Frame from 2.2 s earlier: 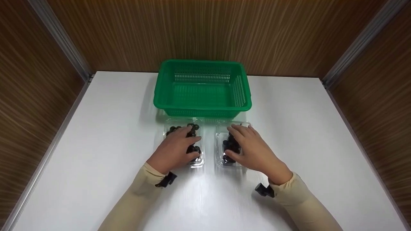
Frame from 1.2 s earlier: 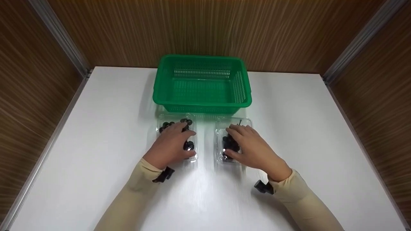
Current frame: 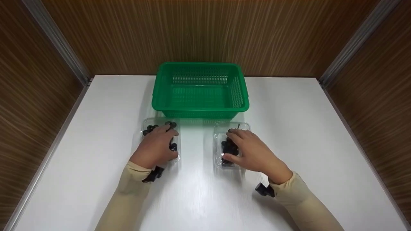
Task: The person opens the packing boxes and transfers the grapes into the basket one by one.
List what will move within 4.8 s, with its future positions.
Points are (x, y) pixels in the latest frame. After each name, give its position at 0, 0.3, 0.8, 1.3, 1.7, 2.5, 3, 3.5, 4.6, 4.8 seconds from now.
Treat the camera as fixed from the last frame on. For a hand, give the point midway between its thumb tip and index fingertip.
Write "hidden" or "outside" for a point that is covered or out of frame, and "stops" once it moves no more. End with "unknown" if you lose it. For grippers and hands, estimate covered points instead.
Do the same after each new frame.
clear plastic box full of dark grapes: (161, 141) (154, 140) (150, 139) stops
bunch of dark grapes: (229, 146) (229, 146) (229, 146) (229, 146) (229, 146) (226, 147) (226, 147) (227, 142) (225, 141) (221, 140)
left hand: (179, 142) (174, 140) (172, 136) (196, 132) (202, 139) (206, 139) (209, 144) (214, 152) stops
right hand: (228, 143) (228, 144) (229, 143) (231, 143) (230, 145) (228, 146) (226, 146) (223, 166) stops

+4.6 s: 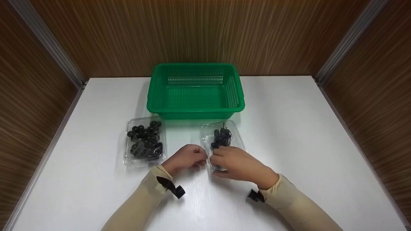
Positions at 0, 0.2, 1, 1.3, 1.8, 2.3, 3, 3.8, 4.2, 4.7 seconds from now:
left hand: (210, 157) (209, 155) (210, 155) (211, 155) (211, 154) (211, 154) (210, 154) (209, 153) (210, 157) (213, 166)

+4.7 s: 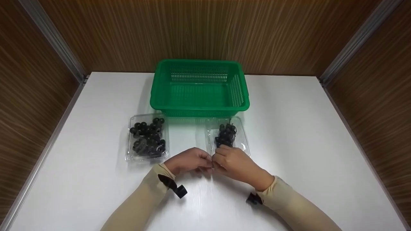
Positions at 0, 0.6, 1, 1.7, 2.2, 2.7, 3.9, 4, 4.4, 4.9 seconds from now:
left hand: (216, 166) (216, 163) (216, 166) (207, 147) (213, 151) (213, 152) (210, 149) stops

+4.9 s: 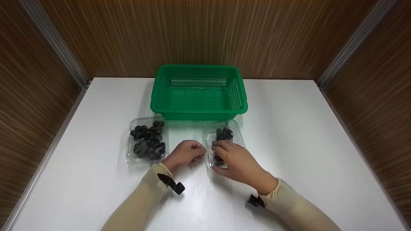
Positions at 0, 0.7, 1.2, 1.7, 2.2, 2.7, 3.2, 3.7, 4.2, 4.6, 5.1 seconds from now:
bunch of dark grapes: (222, 139) (223, 139) (222, 140) (222, 142) (222, 143) (222, 145) (219, 147) stops
left hand: (209, 151) (210, 151) (210, 152) (209, 153) (209, 153) (209, 153) (208, 147) (206, 142) (205, 143) (203, 141) (202, 140)
right hand: (216, 156) (216, 157) (216, 156) (217, 155) (218, 152) (220, 148) (220, 149) (221, 146) (233, 139) (246, 131) (266, 125)

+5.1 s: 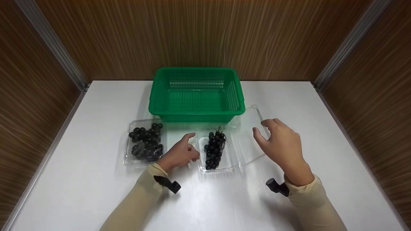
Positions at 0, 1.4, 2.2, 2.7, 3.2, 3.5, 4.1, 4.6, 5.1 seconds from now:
bunch of dark grapes: (215, 150) (207, 146) (207, 146) stops
left hand: (200, 141) (192, 137) (194, 138) (194, 138) (192, 132) (196, 138) stops
right hand: (263, 126) (254, 139) (245, 148) (246, 144) (228, 146) (220, 149) (215, 143) (214, 147) (214, 151)

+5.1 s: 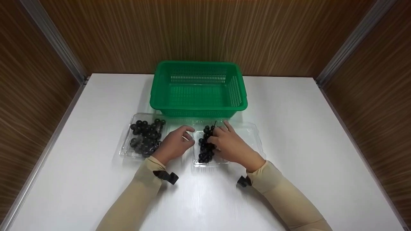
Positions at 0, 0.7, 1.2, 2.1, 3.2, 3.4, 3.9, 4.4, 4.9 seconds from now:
bunch of dark grapes: (207, 144) (207, 145) (207, 148) (210, 149) (214, 148) (214, 148) (214, 148) (215, 138) (219, 137)
right hand: (216, 146) (217, 134) (217, 138) (225, 133) (235, 134) (233, 132) (228, 131) (229, 126) (230, 124)

